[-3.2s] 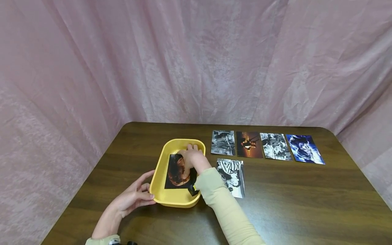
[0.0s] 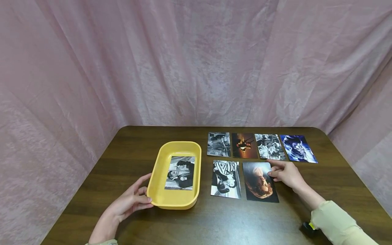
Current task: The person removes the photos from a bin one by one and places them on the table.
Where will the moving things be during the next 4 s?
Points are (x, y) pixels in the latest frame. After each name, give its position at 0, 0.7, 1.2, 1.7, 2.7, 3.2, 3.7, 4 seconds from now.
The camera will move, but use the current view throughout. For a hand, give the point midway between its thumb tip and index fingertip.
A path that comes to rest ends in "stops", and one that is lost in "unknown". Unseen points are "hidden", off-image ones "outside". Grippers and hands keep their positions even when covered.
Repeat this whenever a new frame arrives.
right hand: (264, 166) (260, 162) (216, 138) (173, 133) (178, 168) (180, 164) (180, 155) unknown

